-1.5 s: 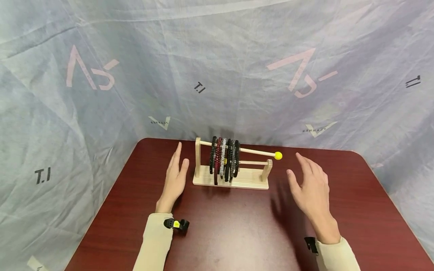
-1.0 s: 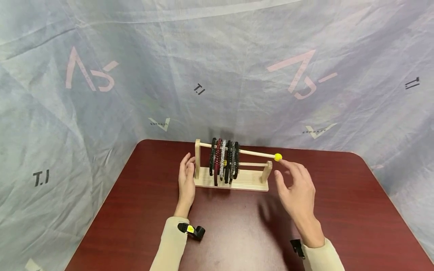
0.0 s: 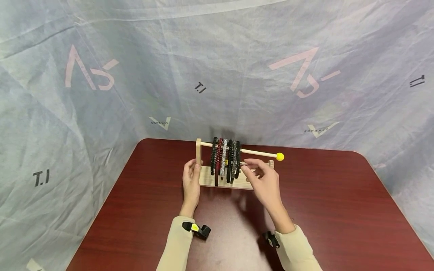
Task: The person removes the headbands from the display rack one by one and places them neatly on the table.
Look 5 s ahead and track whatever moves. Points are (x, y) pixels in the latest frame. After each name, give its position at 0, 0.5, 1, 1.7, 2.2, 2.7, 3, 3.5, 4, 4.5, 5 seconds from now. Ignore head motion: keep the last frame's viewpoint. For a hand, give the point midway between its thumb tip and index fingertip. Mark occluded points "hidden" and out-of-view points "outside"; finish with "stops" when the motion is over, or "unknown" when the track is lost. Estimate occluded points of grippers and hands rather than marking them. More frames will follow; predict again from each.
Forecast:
black beaded headband: (238, 159) (238, 158) (243, 157) (252, 154) (257, 151) (265, 148) (273, 146) (285, 145) (292, 149) (299, 150) (300, 154)
right hand: (244, 165) (239, 163) (245, 161) (257, 156) (262, 153) (272, 151) (281, 149) (293, 148) (298, 155) (304, 163) (310, 168)

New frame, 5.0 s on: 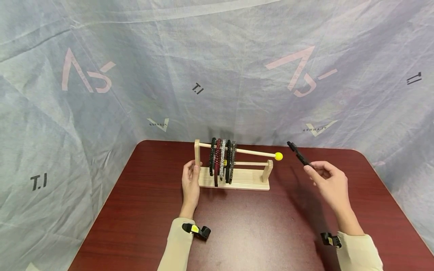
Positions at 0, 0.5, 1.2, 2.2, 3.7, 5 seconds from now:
black beaded headband: (298, 154) (302, 160) (294, 169) (286, 172) stops
right hand: (309, 167) (308, 175) (302, 184) (295, 187) (306, 174) (272, 170)

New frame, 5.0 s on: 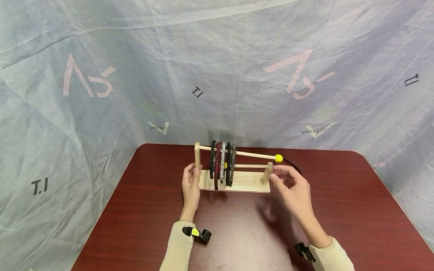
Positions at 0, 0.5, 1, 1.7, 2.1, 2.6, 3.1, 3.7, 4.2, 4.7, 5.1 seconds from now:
gray rhinestone headband: (233, 164) (233, 164) (233, 164) (233, 164) (233, 163) (234, 163) (239, 161) (247, 157) (251, 151) (256, 147) (260, 146)
right hand: (272, 172) (255, 173) (245, 171) (234, 164) (233, 164) (233, 165) (239, 164) (248, 160) (253, 155) (258, 150) (262, 149)

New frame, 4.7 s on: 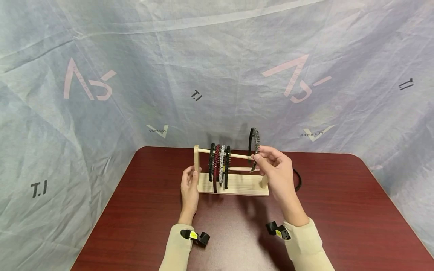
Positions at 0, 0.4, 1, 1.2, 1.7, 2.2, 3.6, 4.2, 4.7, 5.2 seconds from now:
gray rhinestone headband: (254, 150) (259, 149) (269, 145) (273, 145) (280, 145) (288, 151) (307, 162) (315, 171) (319, 174) (322, 177)
right hand: (256, 153) (260, 151) (271, 149) (275, 148) (282, 148) (287, 155) (318, 176) (325, 187) (331, 191) (335, 193)

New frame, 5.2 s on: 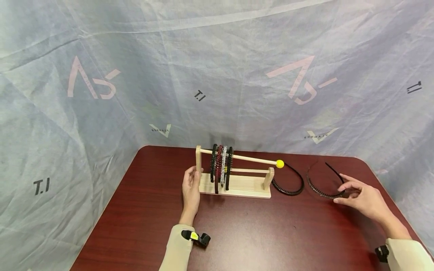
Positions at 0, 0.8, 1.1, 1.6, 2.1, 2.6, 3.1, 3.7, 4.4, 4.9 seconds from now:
right hand: (338, 196) (335, 196) (333, 196) (332, 194) (334, 193) (338, 188) (336, 179) (331, 172) (325, 169) (313, 167)

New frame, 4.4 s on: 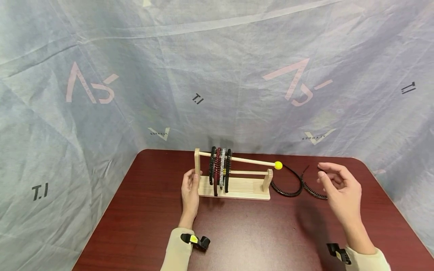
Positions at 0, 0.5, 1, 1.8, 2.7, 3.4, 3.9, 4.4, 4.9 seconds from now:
right hand: (323, 169) (311, 167) (294, 166) (272, 161) (249, 161) (234, 162) (227, 162) stops

